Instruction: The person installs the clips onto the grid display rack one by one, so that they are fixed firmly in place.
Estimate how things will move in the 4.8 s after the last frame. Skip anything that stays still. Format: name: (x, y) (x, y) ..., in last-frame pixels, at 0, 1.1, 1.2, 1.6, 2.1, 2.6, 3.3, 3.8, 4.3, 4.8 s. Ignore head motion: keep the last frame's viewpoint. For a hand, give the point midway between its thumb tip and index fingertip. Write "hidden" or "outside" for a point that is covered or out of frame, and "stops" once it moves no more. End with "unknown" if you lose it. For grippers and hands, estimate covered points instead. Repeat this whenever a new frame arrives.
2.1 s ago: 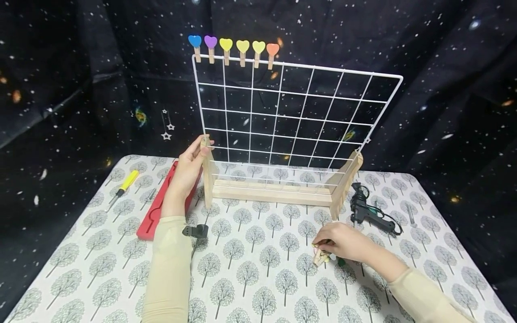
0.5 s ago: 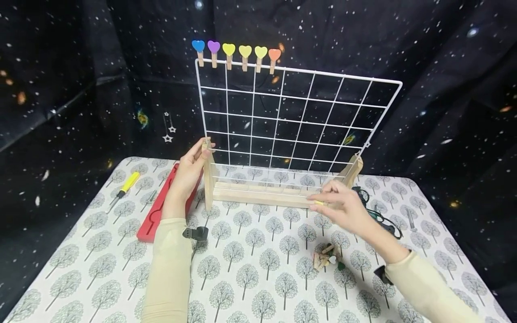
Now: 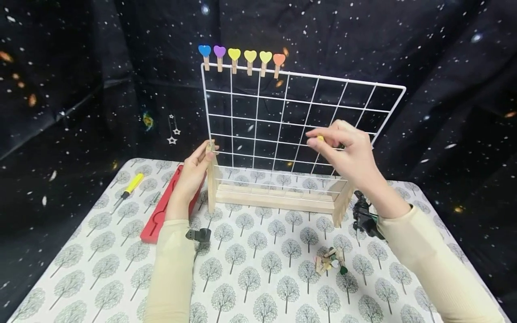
yellow heart wooden clip: (319, 140) (300, 65) (299, 66) stops
dark green heart wooden clip: hidden hidden hidden hidden (330, 252) (330, 252) (331, 252) (328, 251) (335, 242) (340, 217)
right hand: (305, 141) (300, 60) (298, 61) (288, 64) (306, 91) (325, 197) (329, 248) (324, 250) (327, 239) (337, 214)

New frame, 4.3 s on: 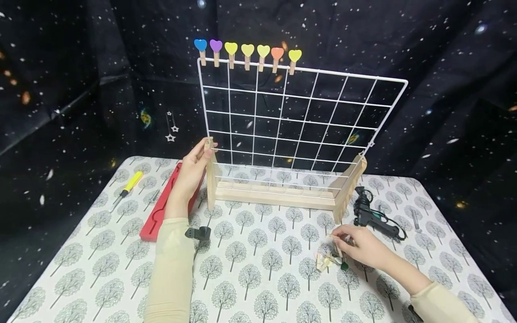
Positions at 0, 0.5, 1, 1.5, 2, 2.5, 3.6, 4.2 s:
dark green heart wooden clip: (335, 240) (340, 215) (348, 152) (334, 80) (323, 46) (313, 56) (310, 62) (311, 62)
right hand: (327, 236) (337, 211) (348, 149) (333, 76) (321, 39) (310, 48) (306, 56) (320, 129)

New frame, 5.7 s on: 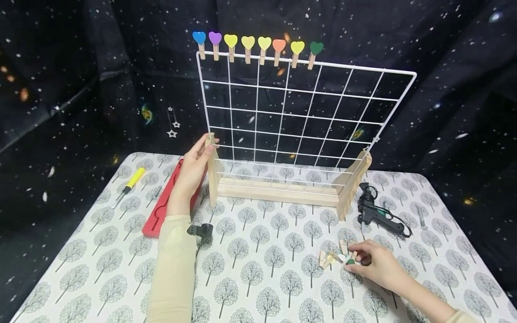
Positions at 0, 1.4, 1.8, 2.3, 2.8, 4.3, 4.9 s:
dark green heart wooden clip: (351, 259) (348, 230) (344, 168) (340, 77) (342, 49) (329, 56) (331, 56)
right hand: (341, 256) (339, 231) (333, 167) (333, 76) (338, 51) (323, 57) (332, 59)

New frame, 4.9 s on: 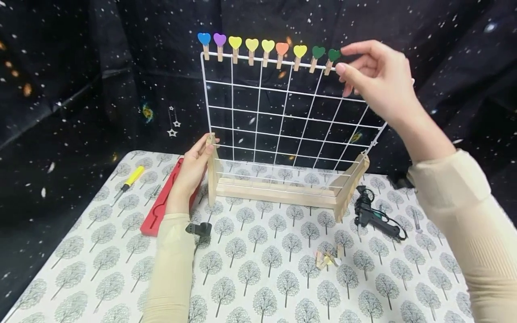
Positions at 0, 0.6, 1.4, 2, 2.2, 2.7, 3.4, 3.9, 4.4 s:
pink heart wooden clip: (318, 258) (318, 258) (318, 258) (314, 258) (313, 255) (321, 249) (344, 164) (379, 69) (360, 44)
right hand: (334, 63) (314, 218) (312, 250) (306, 257) (306, 253) (313, 246) (342, 161) (376, 63) (357, 37)

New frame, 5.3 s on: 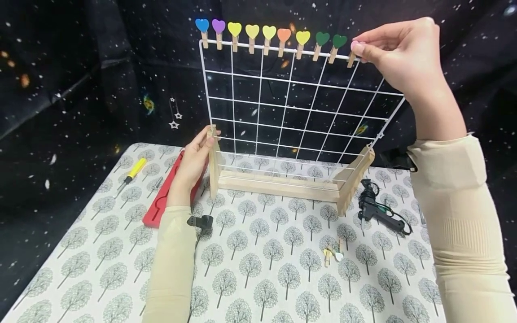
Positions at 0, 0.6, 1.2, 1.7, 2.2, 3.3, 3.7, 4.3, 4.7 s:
teal heart wooden clip: (343, 245) (343, 245) (343, 245) (343, 245) hidden (341, 245) (343, 240) (357, 153) (387, 69)
right hand: (350, 46) (350, 45) (367, 36) (341, 148) (330, 237) (333, 245) (336, 237) (351, 151) (383, 72)

